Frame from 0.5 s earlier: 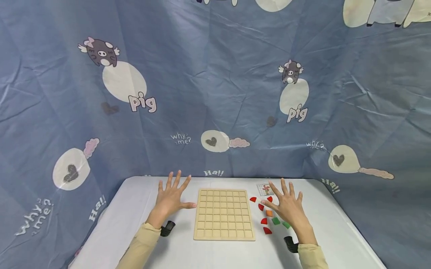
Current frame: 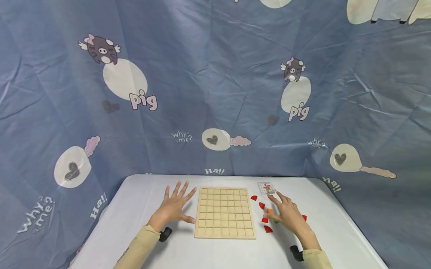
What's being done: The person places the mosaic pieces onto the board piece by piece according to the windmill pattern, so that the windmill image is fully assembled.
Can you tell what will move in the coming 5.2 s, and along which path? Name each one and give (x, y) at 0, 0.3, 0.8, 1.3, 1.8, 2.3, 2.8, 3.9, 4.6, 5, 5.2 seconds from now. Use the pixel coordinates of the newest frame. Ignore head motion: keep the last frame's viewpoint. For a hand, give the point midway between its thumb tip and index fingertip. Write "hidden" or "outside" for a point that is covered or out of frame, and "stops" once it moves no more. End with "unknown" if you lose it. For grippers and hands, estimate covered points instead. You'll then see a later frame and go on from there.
left hand: (191, 204) (193, 212) (195, 216) unknown
right hand: (262, 205) (260, 213) (259, 220) stops

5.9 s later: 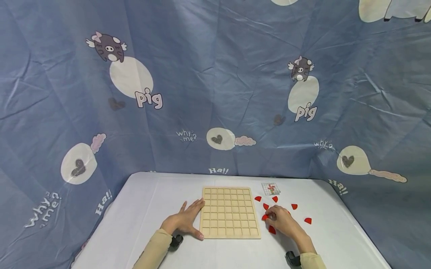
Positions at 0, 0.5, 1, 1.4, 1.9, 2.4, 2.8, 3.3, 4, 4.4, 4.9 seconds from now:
red quarter-circle mosaic piece: (265, 217) (254, 209) (240, 199) (235, 194) (231, 192) (229, 192) (227, 191) (227, 193) (227, 197) stops
right hand: (261, 218) (250, 210) (236, 199) (230, 194) (228, 192) (225, 191) (223, 190) (223, 192) (224, 196) stops

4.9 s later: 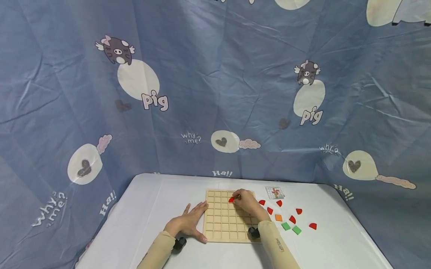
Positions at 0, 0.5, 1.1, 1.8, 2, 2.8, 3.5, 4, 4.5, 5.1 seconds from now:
red quarter-circle mosaic piece: (270, 211) (270, 211) (270, 211) (270, 211) (269, 210) (269, 211) (268, 209) (266, 208) (250, 208) (236, 204)
right hand: (229, 199) (237, 200) (261, 204) (266, 209) (266, 211) (265, 212) (264, 210) (260, 209) (245, 209) (231, 205)

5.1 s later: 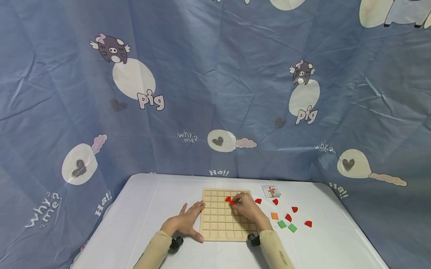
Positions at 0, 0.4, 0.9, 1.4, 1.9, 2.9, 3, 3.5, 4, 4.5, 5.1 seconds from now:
right hand: (228, 204) (224, 205) (223, 205) (224, 205) (224, 205) (247, 197) (249, 196) (255, 200) stops

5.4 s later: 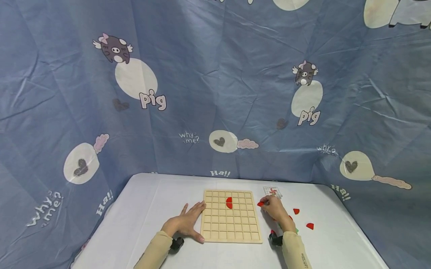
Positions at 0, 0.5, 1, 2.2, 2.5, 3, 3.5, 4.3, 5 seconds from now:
red quarter-circle mosaic piece: (261, 204) (254, 201) (243, 203) (237, 206) stops
right hand: (257, 205) (248, 201) (239, 203) (232, 207) stops

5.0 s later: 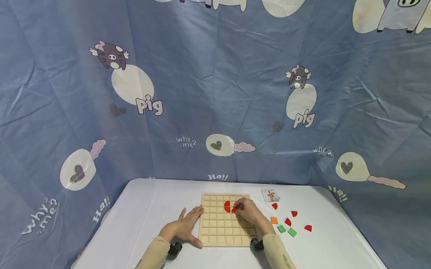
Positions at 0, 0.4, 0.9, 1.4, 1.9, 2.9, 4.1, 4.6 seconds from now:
red quarter-circle mosaic piece: (275, 205) (275, 205) (275, 205) (275, 205) (275, 205) (274, 205) (271, 206) (260, 205)
right hand: (231, 209) (240, 203) (258, 201) (269, 202) (271, 204) (268, 206) (266, 208) (253, 207)

